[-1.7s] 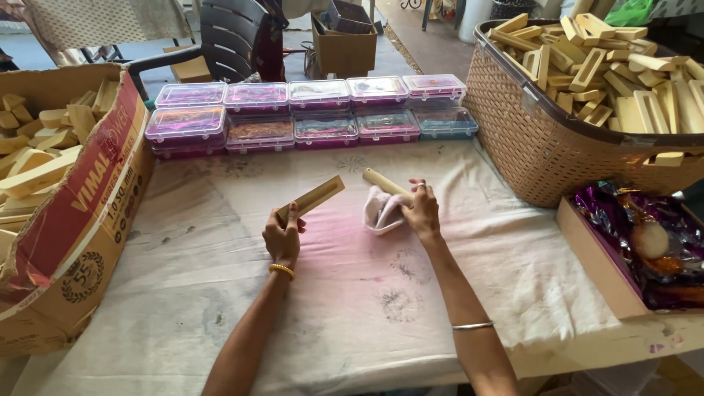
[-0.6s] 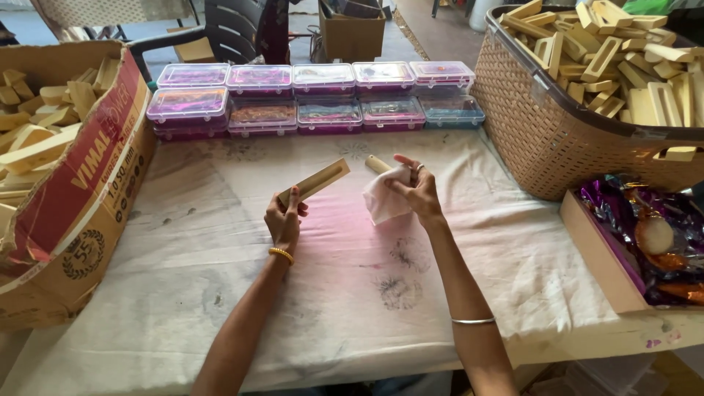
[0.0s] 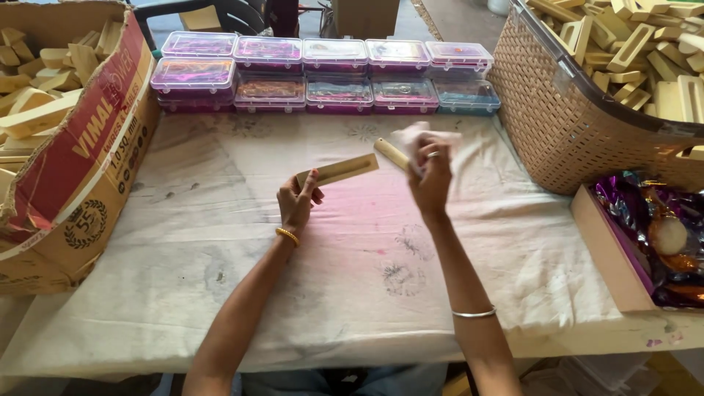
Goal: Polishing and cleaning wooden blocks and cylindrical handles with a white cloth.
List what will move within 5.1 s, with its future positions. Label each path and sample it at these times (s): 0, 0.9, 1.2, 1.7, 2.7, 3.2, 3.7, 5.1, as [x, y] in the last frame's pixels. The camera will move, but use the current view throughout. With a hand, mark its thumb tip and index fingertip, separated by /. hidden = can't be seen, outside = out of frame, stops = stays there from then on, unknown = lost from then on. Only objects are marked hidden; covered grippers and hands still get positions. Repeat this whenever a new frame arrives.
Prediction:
grooved wooden handle: [337, 172] [345, 200] [362, 198] [363, 196] [359, 196] [348, 195] [355, 183] [355, 212]
white cloth: [427, 145] [358, 207] [380, 199] [383, 199] [397, 176] [387, 188] [377, 178] [367, 223]
left hand: [313, 171]/[315, 178] [332, 184]/[328, 187] [343, 184]/[343, 198] [339, 184]/[339, 191] [344, 196]/[340, 198] [346, 198]/[333, 192] [330, 168]/[336, 172] [341, 189]/[341, 175]
right hand: [407, 156]/[412, 154] [345, 222]/[351, 206] [362, 189]/[363, 182] [371, 183]/[371, 177] [385, 169]/[390, 163] [390, 166]/[379, 186] [344, 178]/[350, 171] [344, 232]/[344, 219]

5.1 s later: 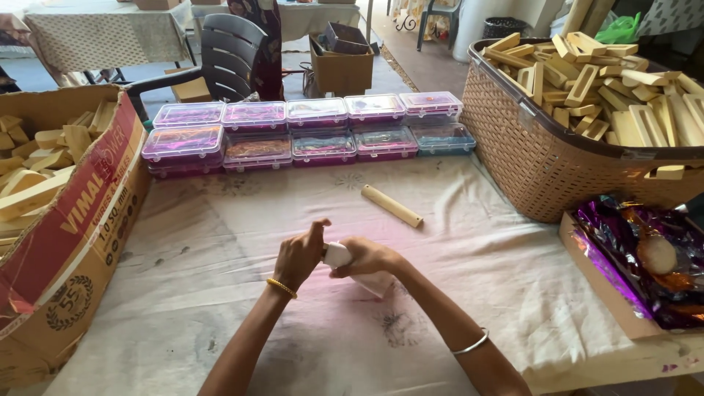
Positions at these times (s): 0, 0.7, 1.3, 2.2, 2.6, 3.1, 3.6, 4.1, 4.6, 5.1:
grooved wooden handle: [341, 255] [347, 250] [344, 243] [343, 241] [329, 231] [333, 236] [334, 236] [332, 235] [341, 252] [336, 243]
white cloth: [354, 265] [354, 250] [367, 237] [351, 243] [367, 219] [327, 228] [357, 237] [357, 235] [354, 254] [366, 239]
left hand: [326, 235]/[325, 221] [325, 237]/[326, 228] [320, 233]/[327, 234] [323, 232]/[324, 231] [314, 234]/[308, 234] [311, 229]/[313, 233] [309, 223]/[313, 228] [303, 221]/[305, 214] [343, 252]/[342, 237] [301, 234]/[306, 231]
right hand: [332, 277]/[332, 264] [346, 246]/[343, 235] [354, 233]/[352, 227] [343, 251]/[343, 227] [365, 219]/[375, 219] [324, 253]/[334, 232] [346, 236]/[351, 223] [354, 230]/[351, 225] [337, 275]/[341, 263] [356, 234]/[352, 227]

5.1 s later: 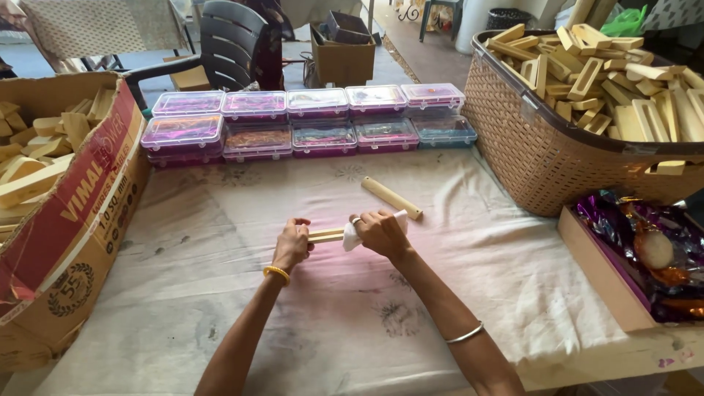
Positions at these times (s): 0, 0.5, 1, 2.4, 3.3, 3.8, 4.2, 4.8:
grooved wooden handle: [337, 234] [337, 230] [344, 244] [282, 210] [354, 243] [342, 246] [331, 241] [341, 241]
white cloth: [367, 231] [366, 234] [363, 256] [354, 226] [366, 220] [363, 246] [343, 238] [358, 229]
left hand: [302, 225]/[306, 223] [307, 215]/[309, 208] [337, 229]/[341, 216] [298, 215]/[308, 218] [356, 252]/[349, 229] [332, 239]/[334, 233] [319, 231]/[315, 234] [337, 257]/[328, 261]
right hand: [357, 226]/[353, 218] [356, 226]/[353, 220] [335, 270]/[336, 261] [347, 213]/[339, 213] [358, 217]/[365, 218] [347, 237]/[362, 251] [334, 245]/[346, 236] [356, 223]/[363, 222]

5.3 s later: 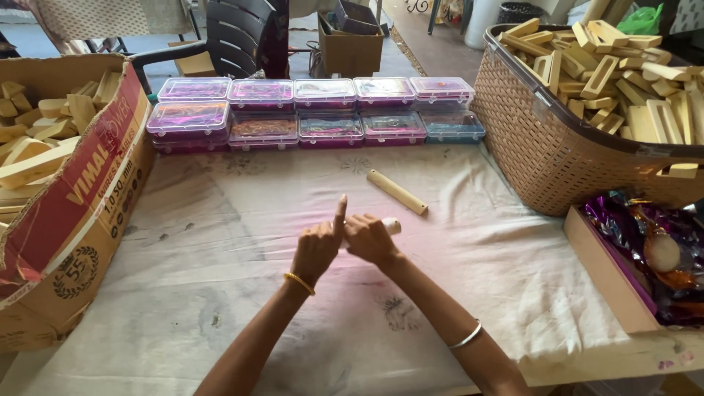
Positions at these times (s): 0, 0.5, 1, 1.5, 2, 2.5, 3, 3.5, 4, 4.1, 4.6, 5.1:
grooved wooden handle: [350, 232] [348, 235] [349, 232] [349, 237] [341, 236] [335, 229] [335, 229] [280, 207] [269, 210] stops
grooved wooden handle: [397, 191] [397, 191] [397, 191] [397, 191] [397, 191] [397, 191] [397, 191] [397, 191] [368, 201] [349, 217] stops
white cloth: [377, 229] [377, 231] [377, 229] [377, 229] [362, 227] [361, 214] [364, 211] [397, 190] [381, 206] [367, 216] [380, 203] [366, 223]
left hand: [338, 225]/[339, 200] [333, 228]/[338, 203] [331, 227]/[336, 205] [331, 242]/[333, 214] [325, 252]/[331, 226] [312, 230]/[319, 216] [320, 236]/[322, 232] [286, 218]/[260, 210] [300, 224]/[286, 197] [315, 229]/[301, 201] [332, 223]/[328, 219] [316, 213]/[325, 224]
right hand: [340, 228]/[343, 225] [342, 227]/[344, 226] [344, 227]/[345, 222] [342, 229]/[345, 230] [363, 222]/[362, 214] [353, 216]/[355, 212] [364, 201]/[366, 217] [399, 183]/[403, 177] [379, 211]/[382, 195] [364, 219]/[366, 203] [370, 203]/[371, 193] [348, 219]/[341, 208]

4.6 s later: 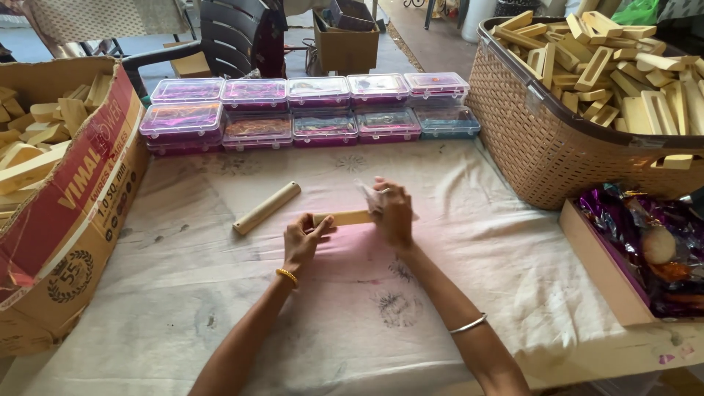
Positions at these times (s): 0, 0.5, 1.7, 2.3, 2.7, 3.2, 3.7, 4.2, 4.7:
white cloth: [378, 200] [364, 220] [347, 222] [334, 219] [343, 210] [369, 203] [370, 198] [360, 204] [346, 209]
left hand: [331, 220]/[326, 217] [315, 211]/[323, 222] stops
right hand: [368, 201]/[369, 190] [347, 216]/[339, 205] [326, 230]/[317, 214] [328, 229]/[320, 207] [354, 208]/[353, 195] [367, 202]/[361, 190] [369, 198]/[365, 190] [349, 206]/[344, 198] [340, 211]/[333, 203]

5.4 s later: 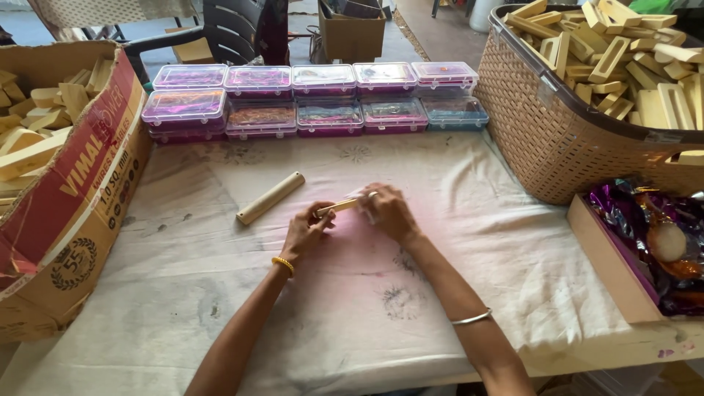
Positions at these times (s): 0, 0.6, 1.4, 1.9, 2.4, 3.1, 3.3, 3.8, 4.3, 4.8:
white cloth: [366, 204] [372, 208] [346, 208] [344, 212] [345, 215] [378, 200] [367, 193] [382, 204] [380, 204] [359, 200]
left hand: [329, 210]/[333, 205] [334, 220]/[328, 199] [332, 220]/[325, 199] [331, 218]/[323, 197] [330, 218]/[324, 198] [330, 217]/[324, 197] [335, 219]/[331, 197] [331, 219]/[328, 197] [330, 216]/[322, 195] [325, 214]/[321, 195]
right hand: [363, 200]/[361, 194] [365, 200]/[368, 198] [338, 212]/[341, 211] [338, 214]/[340, 209] [339, 213]/[342, 208] [371, 196]/[371, 193] [363, 196]/[362, 192] [380, 193]/[373, 186] [374, 193]/[373, 190] [350, 214]/[343, 199]

